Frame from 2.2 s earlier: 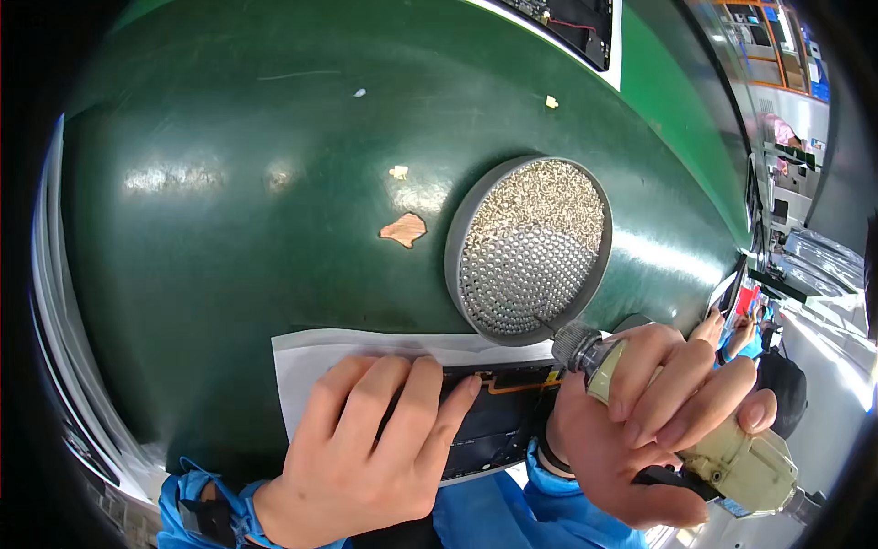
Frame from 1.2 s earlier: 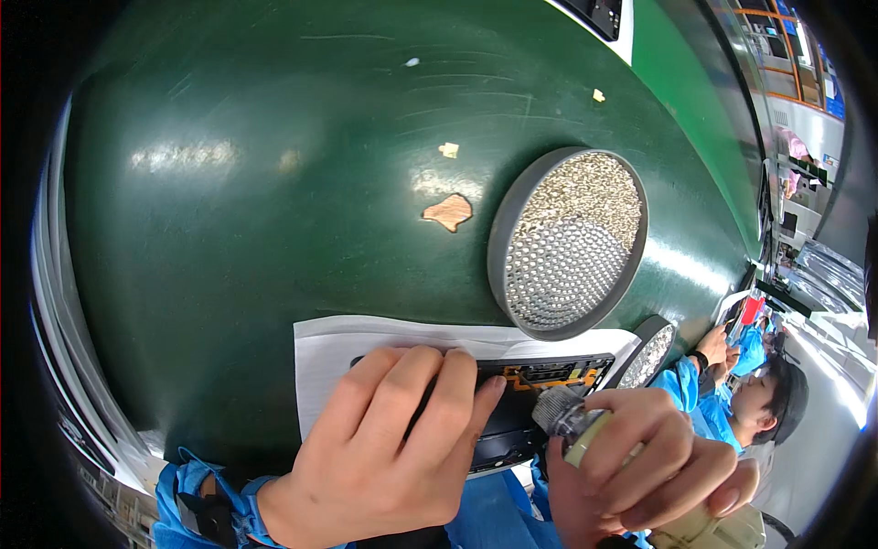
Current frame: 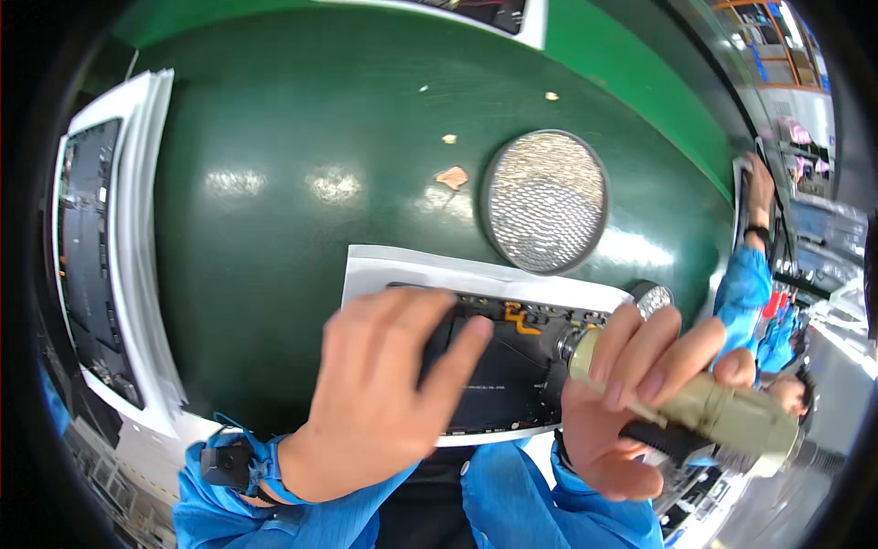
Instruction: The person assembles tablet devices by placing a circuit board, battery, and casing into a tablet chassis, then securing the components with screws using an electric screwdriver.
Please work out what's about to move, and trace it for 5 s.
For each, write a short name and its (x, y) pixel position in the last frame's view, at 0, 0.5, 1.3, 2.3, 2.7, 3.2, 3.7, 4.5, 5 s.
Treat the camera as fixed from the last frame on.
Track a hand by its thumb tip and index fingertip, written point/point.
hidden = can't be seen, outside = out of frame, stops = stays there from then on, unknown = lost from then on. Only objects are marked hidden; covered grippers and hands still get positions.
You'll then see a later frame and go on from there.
pale green electric screwdriver: (679, 401) (748, 284) (748, 284) (748, 284) (748, 284) (748, 284) (748, 284) (762, 306) (737, 364)
black tablet chassis on white foam sheet: (466, 364) (486, 363) outside hidden hidden hidden hidden hidden hidden
black tablet chassis on white foam sheet: (477, 11) (477, 11) (477, 11) outside outside (408, 342) (452, 372) (488, 363) (474, 372)
left hand: (433, 364)/(472, 332) (357, 361)/(338, 296) (259, 361)/(230, 343) (311, 356)/(312, 340) (345, 354)/(331, 277) (282, 465)/(287, 388) (378, 415)/(391, 390) (494, 343)/(531, 319) (469, 338)/(517, 306)
right hand: (619, 537)/(741, 370) (563, 382)/(594, 363) outside outside outside (540, 433)/(554, 415) (563, 381)/(576, 389) (764, 293)/(779, 307) (749, 361)/(773, 358)

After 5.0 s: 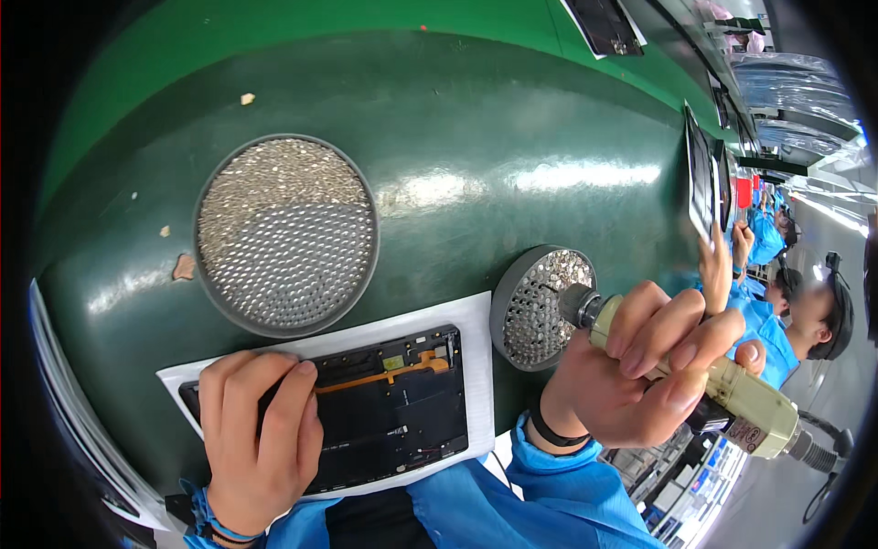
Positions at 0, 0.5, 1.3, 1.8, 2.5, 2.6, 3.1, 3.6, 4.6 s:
pale green electric screwdriver: (693, 368) (680, 335) (604, 428) (565, 423) (658, 497) (611, 508) (530, 473) (482, 471) (401, 420)
left hand: (299, 404)/(311, 369) (297, 408)/(308, 372) (302, 403)/(315, 363) (305, 409)/(316, 366) (306, 419)/(298, 387) (303, 421)/(297, 383) (293, 416)/(287, 381) (294, 418)/(290, 381) (304, 421)/(296, 386)
right hand: (697, 402)/(761, 340) (683, 350)/(728, 301) (602, 530)/(669, 425) (494, 501)/(670, 401) outside/(780, 482) outside/(782, 530) outside/(640, 482) outside/(656, 517) outside/(493, 376)

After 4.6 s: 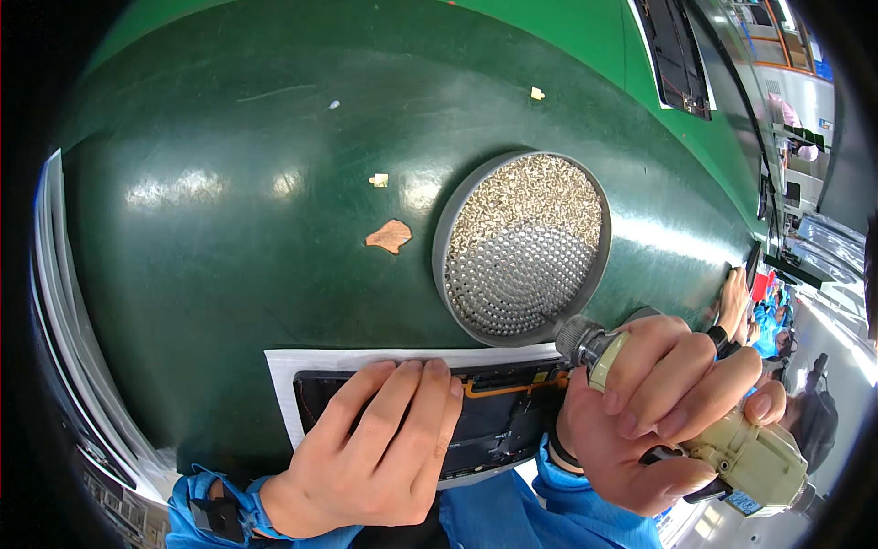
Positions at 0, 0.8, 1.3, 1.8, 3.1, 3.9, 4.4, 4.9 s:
pale green electric screwdriver: (693, 423) (627, 493) (607, 483) (569, 516) (680, 430) (608, 498) (578, 512) outside
left hand: (433, 420)/(436, 385) (434, 421)/(440, 385) (442, 428)/(446, 386) (444, 425)/(444, 394) (436, 428)/(447, 388) (445, 409)/(436, 366) (444, 411)/(435, 370) (436, 423)/(432, 391)
right hand: (685, 527)/(767, 396) outside/(729, 516) outside/(710, 521) outside outside/(758, 407) outside/(715, 534) outside outside

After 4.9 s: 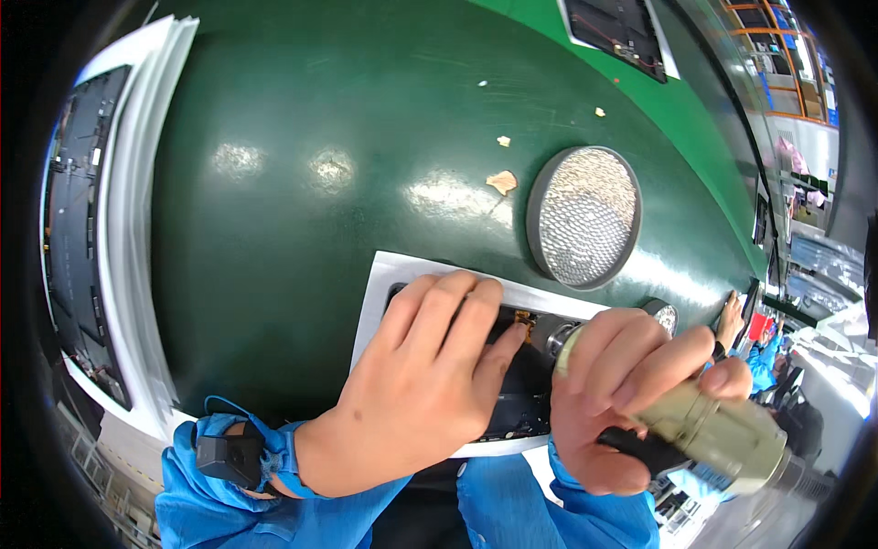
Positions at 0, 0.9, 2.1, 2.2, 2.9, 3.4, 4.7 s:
pale green electric screwdriver: (672, 409) (766, 418) stops
black tablet chassis on white foam sheet: (494, 364) (503, 382) hidden hidden hidden hidden hidden
black tablet chassis on white foam sheet: (617, 30) (617, 30) (617, 30) (617, 30) outside outside (548, 529)
left hand: (492, 361)/(503, 315) (372, 381)/(362, 333) (263, 454)/(238, 413) (302, 443)/(284, 416) (344, 393)/(347, 386) (348, 326)/(333, 246) unknown
right hand: (600, 513)/(739, 381) (576, 380)/(586, 376) outside outside outside (526, 2)/(540, 8) (501, 458)/(567, 427)

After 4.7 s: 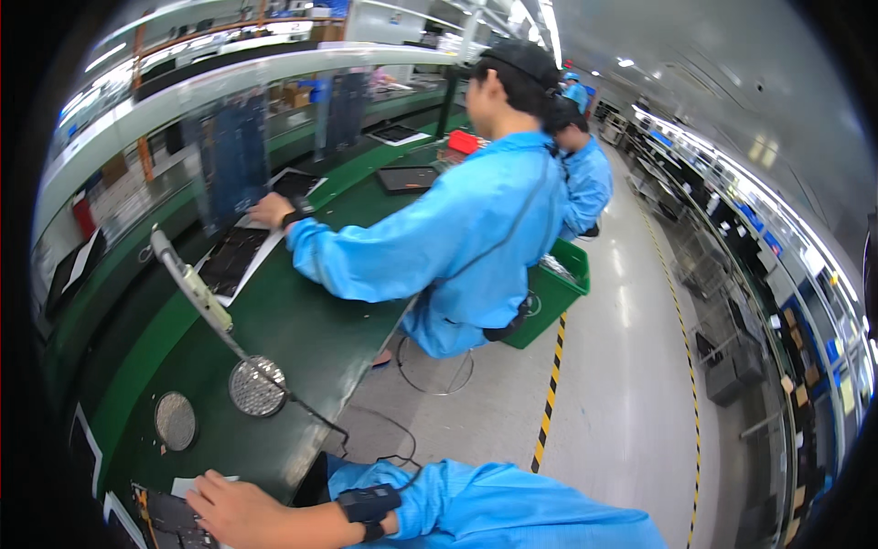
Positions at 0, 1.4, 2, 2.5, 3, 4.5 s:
pale green electric screwdriver: (206, 299) (206, 299) (206, 299) (206, 299) (206, 299) (206, 343)
black tablet chassis on white foam sheet: (178, 522) (240, 494) (240, 490) (245, 494) (238, 482) (243, 481)
right hand: (210, 525)/(193, 493) (273, 449)/(275, 432) (265, 451)/(272, 439) (266, 452)/(268, 436) (275, 432)/(275, 423) (198, 349)/(205, 312)

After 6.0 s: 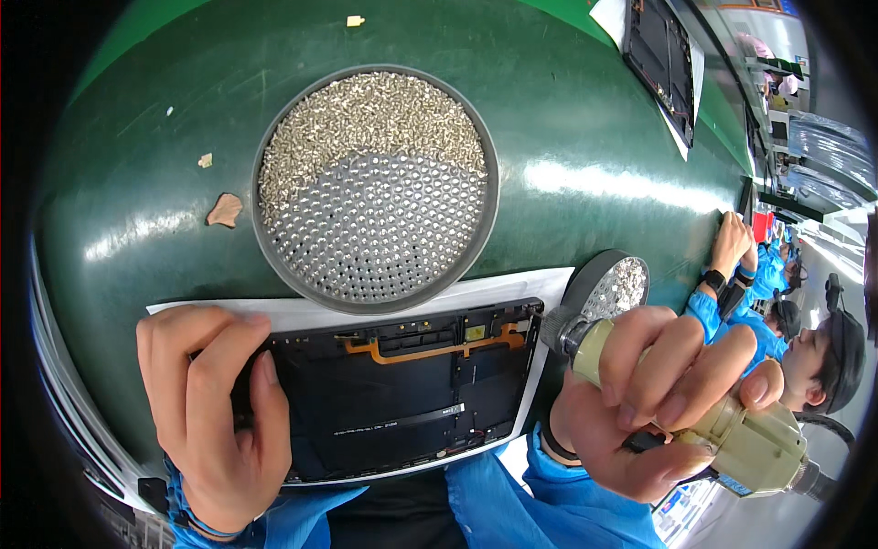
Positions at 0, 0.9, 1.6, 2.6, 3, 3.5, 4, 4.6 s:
pale green electric screwdriver: (693, 405) (664, 474) (638, 472) (618, 368) (607, 400) (431, 513) (457, 498) (388, 513)
left hand: (246, 366)/(253, 323) (320, 389)/(341, 355) (336, 393)/(353, 347) (379, 389)/(386, 350) (338, 399)/(346, 353) (343, 396)/(356, 349) (355, 397)/(367, 354) (369, 382)/(366, 353)
right hand: (676, 500)/(765, 383) outside/(810, 455) outside/(830, 453) (637, 510)/(748, 353) outside/(850, 370) outside outside/(606, 537) outside

